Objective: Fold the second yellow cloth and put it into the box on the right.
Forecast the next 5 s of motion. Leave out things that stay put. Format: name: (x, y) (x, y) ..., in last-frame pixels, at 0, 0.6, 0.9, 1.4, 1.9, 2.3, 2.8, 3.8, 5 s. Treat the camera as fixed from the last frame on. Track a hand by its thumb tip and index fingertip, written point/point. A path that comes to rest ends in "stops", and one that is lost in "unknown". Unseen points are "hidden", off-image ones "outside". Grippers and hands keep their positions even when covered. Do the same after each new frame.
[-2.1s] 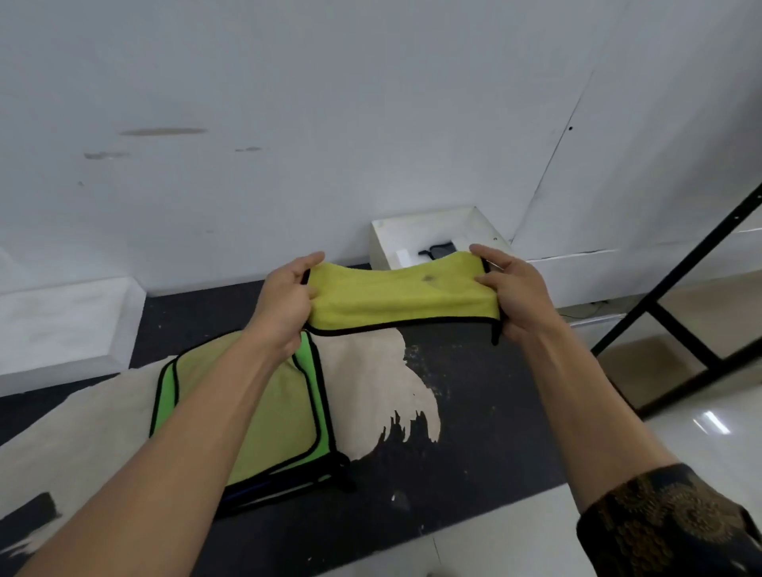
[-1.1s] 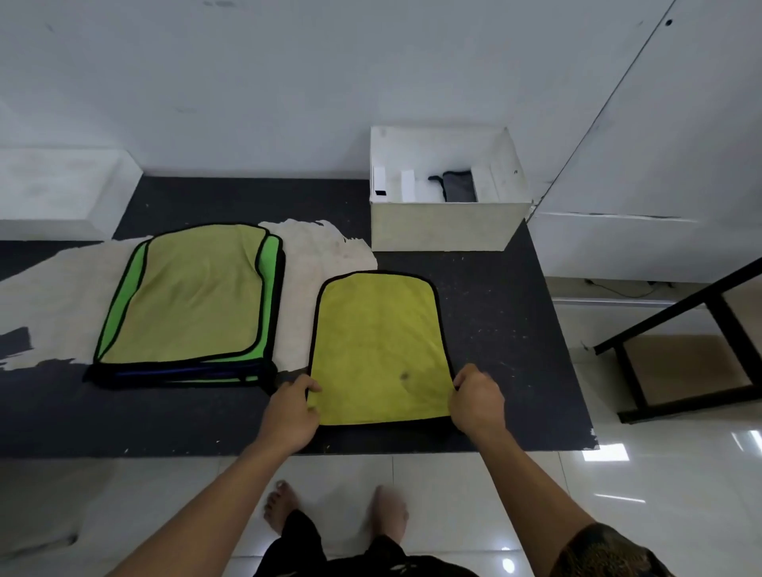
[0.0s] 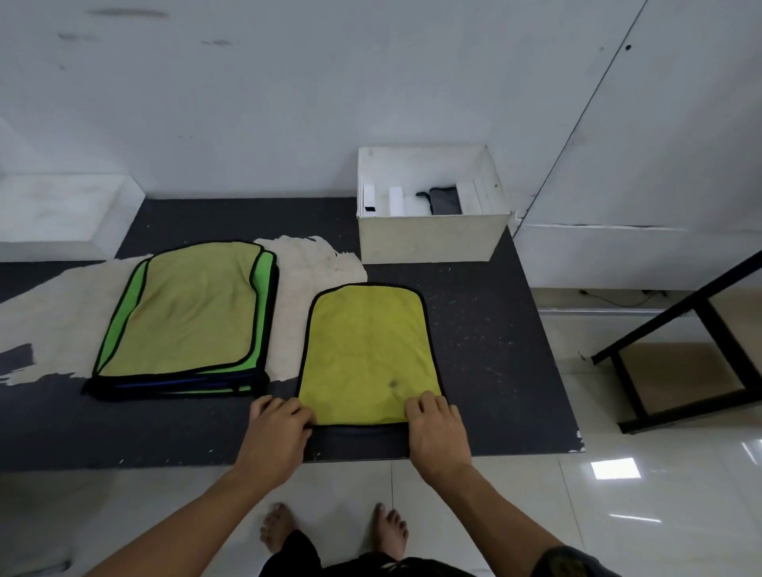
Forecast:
bright yellow cloth with grey back: (368, 356) (370, 366) (370, 366) (372, 341) (366, 335) (367, 328) (366, 325) (377, 366) (381, 365)
left hand: (305, 444)/(310, 439) (304, 452)/(314, 436) (325, 453)/(322, 428) (313, 350)/(314, 350) (305, 330)/(306, 333) (315, 313)/(307, 311) (310, 335)/(282, 323) (313, 388)/(306, 371) (377, 401)/(356, 348)
right hand: (428, 449)/(418, 431) (439, 463)/(430, 445) (436, 453)/(429, 433) (443, 347)/(444, 345) (422, 312)/(425, 315) (419, 309)/(430, 303) (418, 329)/(441, 325) (442, 381)/(460, 366) (392, 377)/(415, 336)

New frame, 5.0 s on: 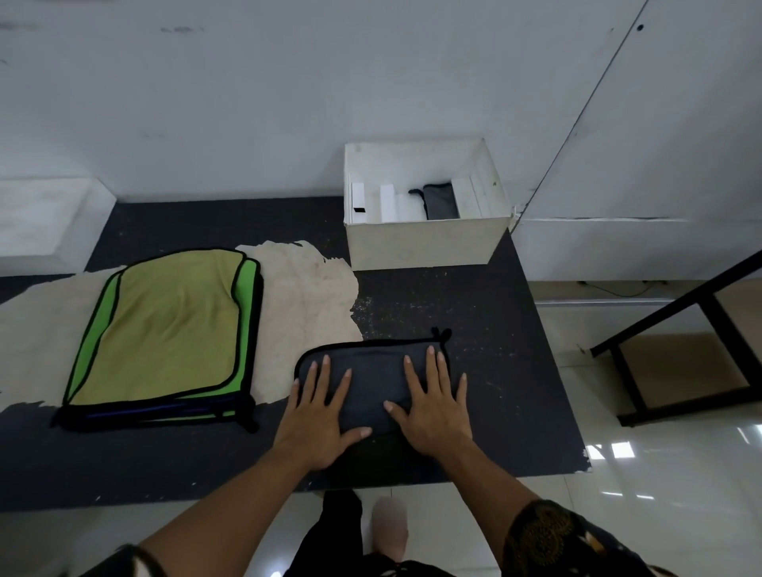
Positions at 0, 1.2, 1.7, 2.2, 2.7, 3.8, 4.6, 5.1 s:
bright yellow cloth with grey back: (374, 385) (399, 392) (383, 404) (370, 401) (358, 372) (339, 380) stops
left hand: (370, 426)/(347, 367) (402, 368)/(390, 345) (446, 337)/(427, 355) (382, 343)/(382, 343) (341, 342)/(335, 342) (297, 378)/(308, 352) (291, 419)/(306, 390) (320, 417)/(334, 367)
right hand: (386, 399)/(410, 352) (427, 373)/(441, 387) (410, 369)/(412, 356) (397, 392)/(397, 375) (362, 416)/(359, 408) (326, 442)/(312, 413) (355, 418)/(363, 401) (340, 398)/(351, 376)

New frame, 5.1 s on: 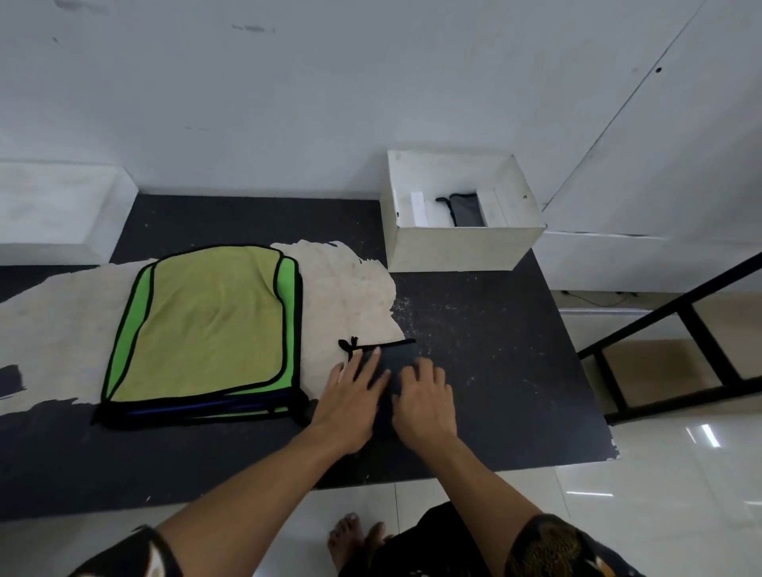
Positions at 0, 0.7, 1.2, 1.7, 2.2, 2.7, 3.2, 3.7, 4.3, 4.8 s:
bright yellow cloth with grey back: (389, 378) (401, 380) (394, 401) (396, 397) (379, 374) (370, 378) (368, 380) (370, 383) (363, 379) (380, 386)
left hand: (375, 412)/(387, 363) (384, 381)/(393, 363) (440, 356)/(408, 356) (409, 342)/(398, 360) (365, 343)/(364, 345) (346, 354)/(348, 354) (338, 359)/(345, 361) (343, 359)/(349, 333) (368, 400)/(348, 349) (353, 362)/(339, 349)
right hand: (395, 394)/(404, 373) (406, 395)/(427, 381) (411, 398)/(416, 371) (409, 400)/(417, 388) (397, 430)/(393, 410) (385, 434)/(374, 419) (373, 438)/(364, 423) (384, 385)/(391, 380) (375, 391)/(385, 376) (378, 392)/(385, 392)

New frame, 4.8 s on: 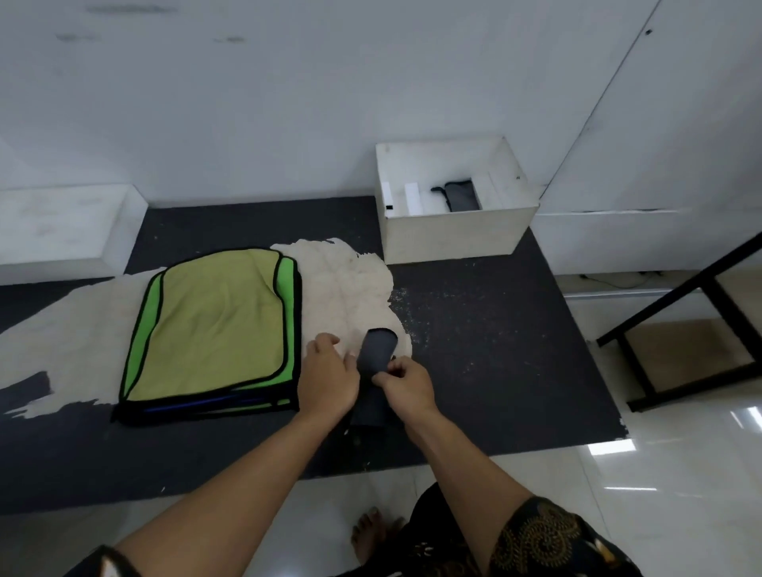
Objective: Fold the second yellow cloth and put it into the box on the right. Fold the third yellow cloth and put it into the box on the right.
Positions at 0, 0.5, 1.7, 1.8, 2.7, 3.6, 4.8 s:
bright yellow cloth with grey back: (373, 371) (463, 289) (454, 200) (451, 208) (436, 209) (440, 199) (440, 199)
left hand: (348, 350)/(335, 339) (463, 291)/(457, 283) (452, 185)/(453, 181) (450, 195)/(451, 194) (434, 207)/(428, 209) (386, 226)/(375, 189) (179, 411)/(196, 372)
right hand: (374, 378)/(381, 378) (463, 299)/(466, 295) (460, 166)/(458, 161) (461, 178)/(454, 176) (431, 213)/(432, 200) (404, 205)/(420, 179) (266, 379)/(265, 360)

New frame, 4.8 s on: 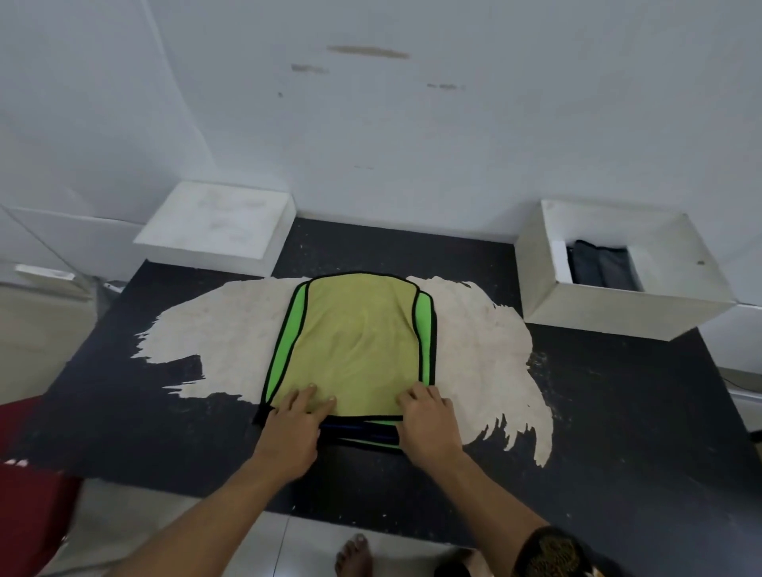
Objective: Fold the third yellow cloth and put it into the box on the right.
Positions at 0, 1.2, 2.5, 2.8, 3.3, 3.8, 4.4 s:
dull yellow cloth with grey back: (354, 345) (358, 325) (356, 335) (353, 336) (353, 347) (353, 333) (387, 315)
left hand: (314, 431)/(332, 394) (287, 384)/(300, 366) (272, 359)/(287, 353) (278, 346)/(266, 372) (281, 376)/(288, 374) (283, 328)/(292, 327) (318, 269)/(327, 262)
right hand: (402, 421)/(400, 400) (421, 380)/(412, 368) (413, 357)/(407, 382) (423, 383)/(418, 368) (410, 387)/(409, 387) (417, 372)/(408, 353) (458, 316)/(451, 295)

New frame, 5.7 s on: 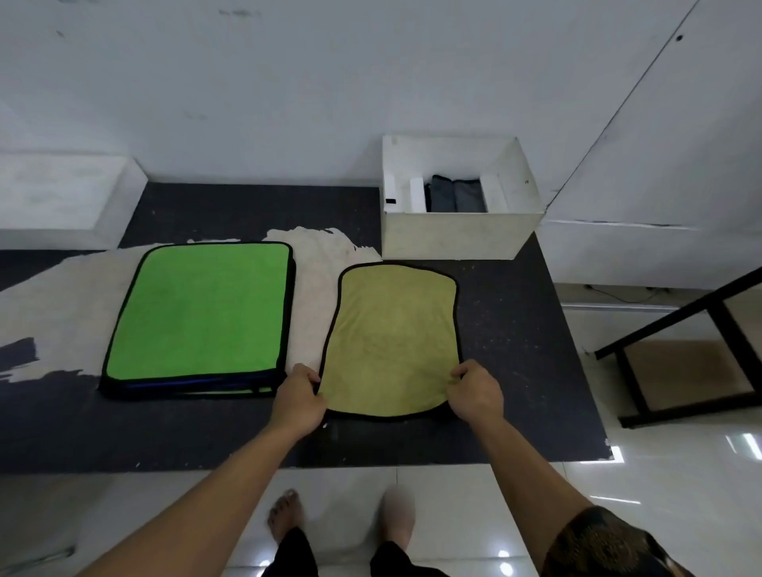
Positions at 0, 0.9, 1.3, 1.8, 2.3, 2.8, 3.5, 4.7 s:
dull yellow cloth with grey back: (392, 340) (405, 363) (404, 366) (405, 367) (407, 356) (409, 330) (405, 313) (403, 313)
left hand: (323, 398)/(317, 382) (333, 435)/(333, 417) (342, 462)/(349, 440) (319, 455)/(343, 445) (326, 432)/(340, 422) (338, 319)/(339, 311) (341, 275)/(341, 273) (352, 352)/(317, 304)
right hand: (452, 387)/(453, 373) (486, 424)/(477, 404) (443, 449)/(447, 430) (472, 442)/(451, 419) (462, 433)/(464, 431) (474, 325)/(476, 327) (465, 277)/(465, 279) (468, 351)/(472, 316)

